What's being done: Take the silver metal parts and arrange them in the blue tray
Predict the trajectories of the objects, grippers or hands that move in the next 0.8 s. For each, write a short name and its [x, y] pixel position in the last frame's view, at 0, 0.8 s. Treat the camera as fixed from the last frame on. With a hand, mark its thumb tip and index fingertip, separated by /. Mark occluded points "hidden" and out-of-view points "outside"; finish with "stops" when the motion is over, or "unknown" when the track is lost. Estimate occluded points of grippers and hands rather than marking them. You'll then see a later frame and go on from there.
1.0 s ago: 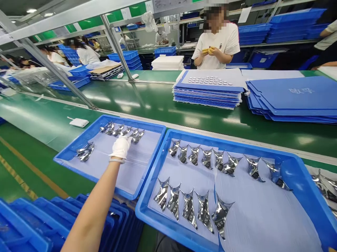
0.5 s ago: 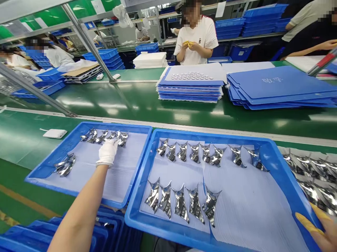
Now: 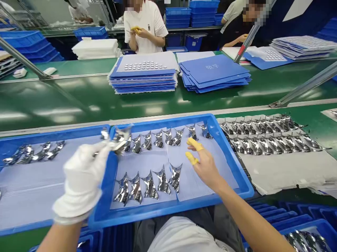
shiny silver metal part: [121, 140] [212, 171]
left hand: [118, 152]/[116, 148] [190, 185]/[201, 180]
right hand: [189, 153]/[189, 138] [217, 162]/[212, 162]

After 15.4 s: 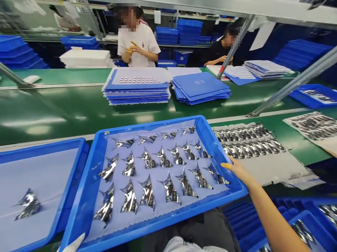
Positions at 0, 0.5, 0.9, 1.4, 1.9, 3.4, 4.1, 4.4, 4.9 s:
blue tray of metal parts: [157, 176] [166, 173] [171, 174] [174, 171] stops
shiny silver metal part: [109, 169] [109, 169] [109, 170] [120, 173] [155, 201] [166, 212] [165, 214] [161, 209] [160, 201]
right hand: [221, 163]/[218, 157] [221, 162]/[220, 154] [219, 159]/[216, 149] [182, 179]/[174, 175] [169, 196]/[167, 200] [177, 207]/[181, 211] [173, 197]/[178, 206] [174, 201]/[178, 208] [176, 204]/[178, 210]

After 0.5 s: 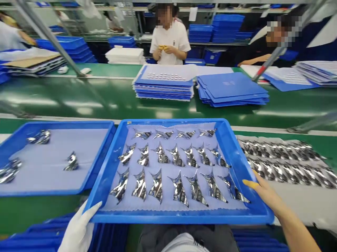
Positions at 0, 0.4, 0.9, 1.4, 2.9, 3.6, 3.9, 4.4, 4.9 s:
blue tray of metal parts: [176, 170] [181, 172] [186, 170] stops
shiny silver metal part: [127, 154] [127, 153] [136, 159] [162, 194] [170, 208] [169, 209] [166, 203] [167, 195] [166, 207]
left hand: [98, 203]/[98, 191] [128, 142]/[126, 140] [133, 151]/[134, 149] [157, 169]/[162, 166] [172, 185]/[168, 171] [173, 180]/[167, 177] [169, 181]/[170, 170] [180, 201]/[167, 166] [170, 185]/[171, 173]
right hand: [241, 176]/[240, 167] [240, 171]/[238, 160] [193, 180]/[185, 174] [178, 192]/[175, 196] [184, 206]/[187, 212] [182, 194]/[184, 205] [182, 199]/[185, 207] [184, 203]/[185, 209] [185, 205]/[186, 209]

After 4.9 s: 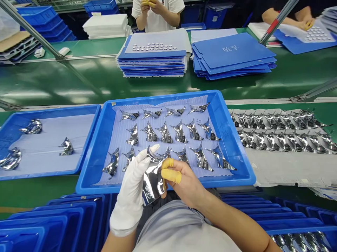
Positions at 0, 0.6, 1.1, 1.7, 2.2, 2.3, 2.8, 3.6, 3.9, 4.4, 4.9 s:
shiny silver metal part: [154, 178] [153, 181] [154, 183] [149, 172] [156, 173] [157, 174] [157, 177] [154, 185] [156, 181] [150, 182] [147, 188]
left hand: [148, 157]/[153, 147] [150, 154]/[158, 148] [146, 158]/[152, 145] [144, 169]/[139, 152] [147, 169]/[139, 152] [149, 174]/[138, 157] [152, 181]/[138, 162] [146, 154]/[151, 150] [153, 154]/[150, 149] [151, 156]/[156, 146] [148, 169]/[154, 152]
right hand: [160, 173]/[164, 177] [152, 183]/[160, 182] [157, 180]/[162, 181] [160, 185]/[158, 187] [161, 176]/[162, 180] [162, 175]/[161, 178] [160, 181]/[160, 179] [160, 180]/[162, 182] [161, 169]/[164, 176] [157, 174]/[162, 180] [149, 190]/[158, 191]

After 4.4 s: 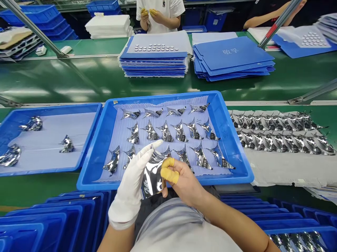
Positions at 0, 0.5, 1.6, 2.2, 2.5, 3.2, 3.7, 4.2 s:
shiny silver metal part: [153, 176] [150, 182] [153, 178] [121, 130] [117, 132] stops
shiny silver metal part: [134, 134] [134, 134] [134, 134] [134, 134] [134, 134] [134, 131] [146, 174] [150, 174]
left hand: [154, 152]/[158, 143] [150, 165]/[156, 149] [144, 158]/[147, 144] [112, 123]/[117, 124] [122, 120]/[117, 122] [137, 123]/[134, 125] [146, 153]/[148, 148] [149, 172]/[147, 144]
right hand: [159, 169]/[164, 176] [152, 183]/[160, 185] [159, 181]/[159, 186] [167, 155]/[163, 156] [165, 160]/[161, 163] [165, 160]/[161, 162] [153, 170]/[153, 175] [158, 180]/[155, 187]

